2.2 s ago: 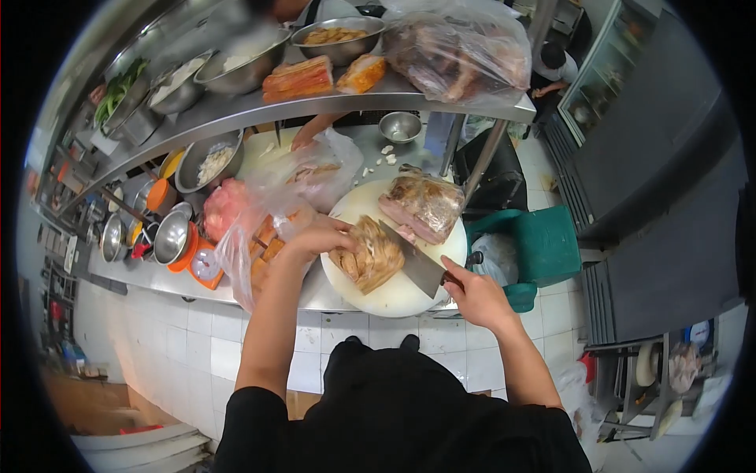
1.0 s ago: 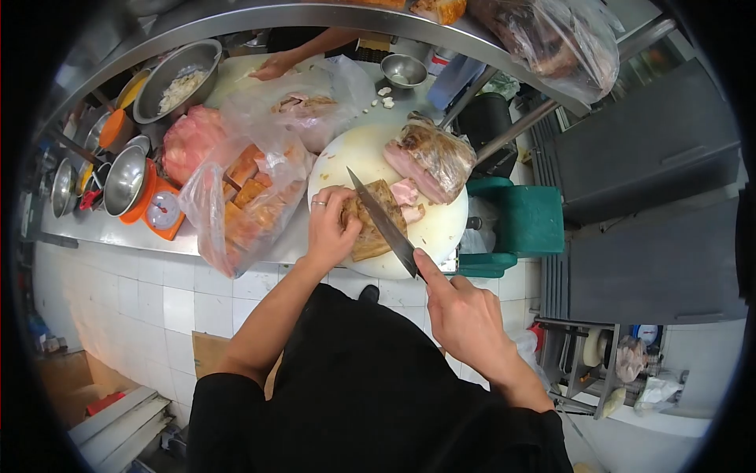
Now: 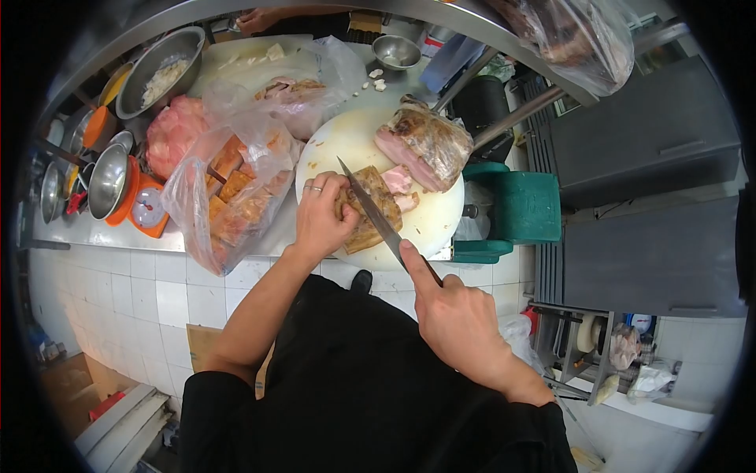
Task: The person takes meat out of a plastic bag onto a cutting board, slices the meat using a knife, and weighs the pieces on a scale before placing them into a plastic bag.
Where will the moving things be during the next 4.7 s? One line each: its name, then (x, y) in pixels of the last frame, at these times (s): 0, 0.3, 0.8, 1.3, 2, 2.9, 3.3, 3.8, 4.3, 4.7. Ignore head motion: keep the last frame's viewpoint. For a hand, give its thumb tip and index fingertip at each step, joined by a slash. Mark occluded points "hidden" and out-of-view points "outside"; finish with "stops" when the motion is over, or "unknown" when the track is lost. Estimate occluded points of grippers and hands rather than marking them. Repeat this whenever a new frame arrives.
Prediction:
large kitchen knife: (380, 221) (371, 208) (343, 182) (368, 215) (373, 211) (398, 214) (396, 225) (398, 223) (398, 218) (408, 242)
browned pork belly slab: (364, 209) (363, 207) (358, 205) (364, 204) (373, 199) (408, 200) (398, 198) stops
cut pork belly block: hidden hidden hidden hidden hidden (387, 244) (378, 242) (362, 241) (358, 235) (368, 239)
left hand: (342, 207)/(343, 186) (342, 207)/(343, 185) (345, 206)/(344, 183) (346, 208)/(347, 184) (349, 204)/(349, 182) (369, 233)/(374, 204) (362, 254)/(369, 221) (359, 247)/(340, 224) (347, 239)/(328, 216) (364, 258)/(366, 221)
right hand: (427, 299)/(410, 244) (421, 279)/(402, 222) (378, 218)/(369, 187) (407, 262)/(388, 212) (403, 263)/(389, 219) (432, 252)/(423, 214) (431, 260)/(417, 225) (438, 253)/(420, 215) (430, 256)/(420, 220) (465, 299)/(440, 242)

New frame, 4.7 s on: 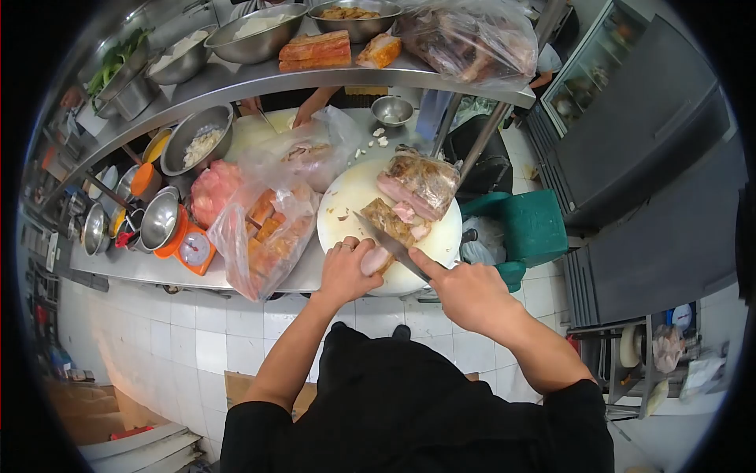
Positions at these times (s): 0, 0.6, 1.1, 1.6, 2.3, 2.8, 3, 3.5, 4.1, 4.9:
large kitchen knife: (393, 246) (378, 244) (396, 249) (393, 243) (377, 235) (373, 235) (372, 238) (382, 241) (368, 243) (368, 244)
cut pork belly block: (374, 260) (371, 260) (368, 262) (366, 254) (364, 253) (364, 255) (365, 255) (364, 263) (183, 205) (167, 221)
left hand: (373, 276)/(371, 246) (374, 272)/(369, 246) (363, 271)/(375, 246) (362, 255)/(359, 236) (364, 254)/(360, 237) (364, 257)/(362, 240) (363, 258)/(362, 240) (352, 275)/(367, 244) (189, 218)/(180, 200) (173, 225)/(157, 218)
right hand: (450, 290)/(419, 243) (428, 279)/(403, 242) (434, 281)/(418, 249) (441, 282)/(415, 245) (411, 257)/(391, 230) (404, 265)/(389, 236) (406, 274)/(385, 243) (412, 276)/(400, 241) (404, 291)/(390, 250) (402, 292)/(388, 251)

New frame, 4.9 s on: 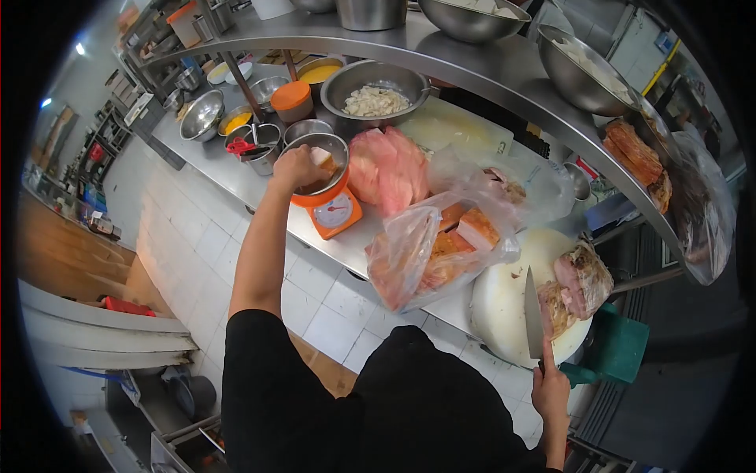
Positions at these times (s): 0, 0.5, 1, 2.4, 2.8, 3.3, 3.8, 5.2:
large kitchen knife: (534, 319) (534, 320) (538, 321) (539, 341) (539, 365) (569, 355) (594, 355) (554, 317)
browned pork belly slab: (555, 310) (555, 310) (555, 310) (555, 310) (547, 319) (564, 284) (529, 322) (521, 324)
cut pork belly block: (319, 166) (320, 166) (351, 146) (458, 234) stops
left hand: (327, 176)/(306, 155) (328, 173)/(311, 143) (368, 160)/(367, 140) (466, 258)/(453, 250) (551, 312)/(575, 300) (553, 303)/(562, 270) (521, 335)/(530, 306) (518, 337)/(530, 315)
right hand: (537, 374)/(550, 337) (535, 375)/(548, 340) (536, 376)/(553, 342) (542, 381)/(557, 349) (539, 392)/(556, 358) (576, 386)/(583, 364) (600, 394)/(610, 370) (574, 349)/(565, 329)

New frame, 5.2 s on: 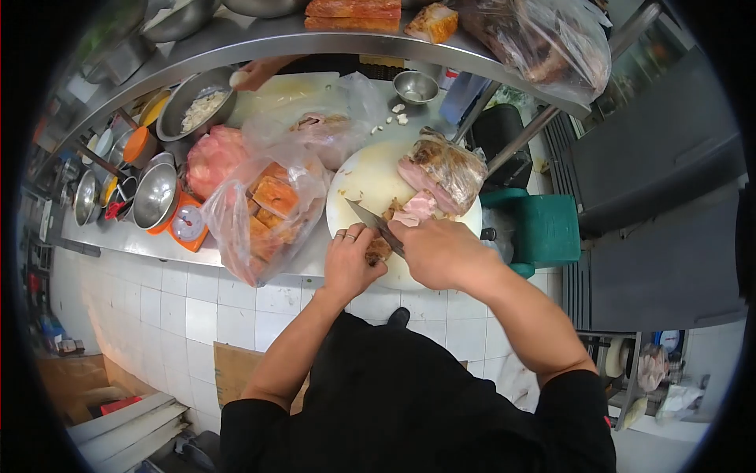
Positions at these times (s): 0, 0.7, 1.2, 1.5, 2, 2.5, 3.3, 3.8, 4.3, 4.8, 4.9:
large kitchen knife: (378, 226) (419, 228) (421, 245) (425, 232) (423, 221) (410, 227) (406, 219) (411, 240) (430, 239) (429, 246) (427, 239)
browned pork belly slab: (377, 248) (377, 242) (391, 247) stops
left hand: (376, 262)/(374, 235) (383, 233)/(359, 215) (385, 242)/(382, 223) (383, 243)/(382, 223) (386, 242)/(383, 223) (386, 242)/(381, 223) (383, 239)/(382, 225) (383, 242)/(381, 226) (396, 265)/(377, 208) (377, 243)/(368, 214) (380, 245)/(378, 226)
right hand: (423, 252)/(406, 234) (447, 263)/(445, 224) (457, 285)/(449, 250) (466, 280)/(455, 236) (470, 290)/(456, 241) (455, 290)/(438, 240) (437, 264)/(433, 247) (444, 286)/(434, 251) (455, 272)/(451, 238) (468, 293)/(451, 252) (473, 301)/(454, 255)

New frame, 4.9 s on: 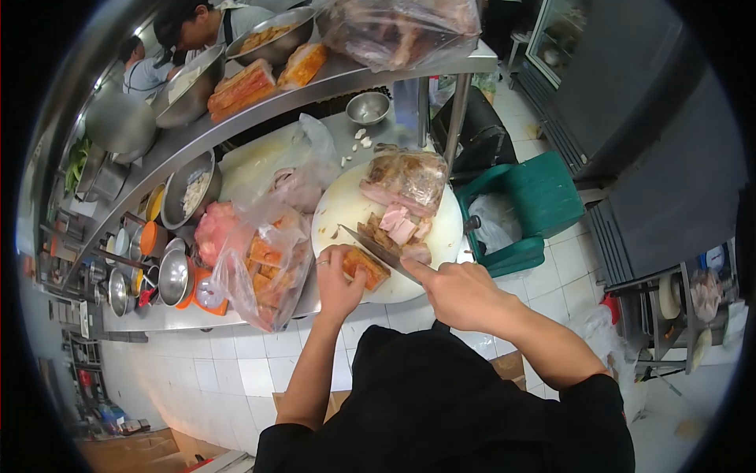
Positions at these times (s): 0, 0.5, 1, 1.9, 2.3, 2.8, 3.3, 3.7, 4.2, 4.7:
large kitchen knife: (379, 252) (349, 241) (361, 248) (379, 245) (367, 249) (355, 245) (354, 246) (358, 246) (360, 245) (364, 247)
browned pork belly slab: (364, 267) (359, 263) (363, 265) (360, 270) (183, 265) (172, 270) (173, 270) (175, 269) (228, 264) (230, 268)
left hand: (358, 268)/(350, 251) (364, 267)/(356, 250) (365, 269)/(357, 252) (359, 291)/(350, 268) (190, 271)/(190, 263) (179, 275)/(168, 277) (180, 275)/(168, 275) (182, 277)/(170, 277) (219, 266)/(228, 252) (238, 261)/(216, 264)
right hand: (444, 296)/(413, 258) (402, 277)/(377, 248) (412, 293)/(385, 262) (427, 280)/(406, 247) (413, 290)/(390, 257) (396, 292)/(378, 255) (395, 294)/(375, 257) (398, 295)/(379, 259) (401, 293)/(382, 256) (409, 290)/(388, 257)

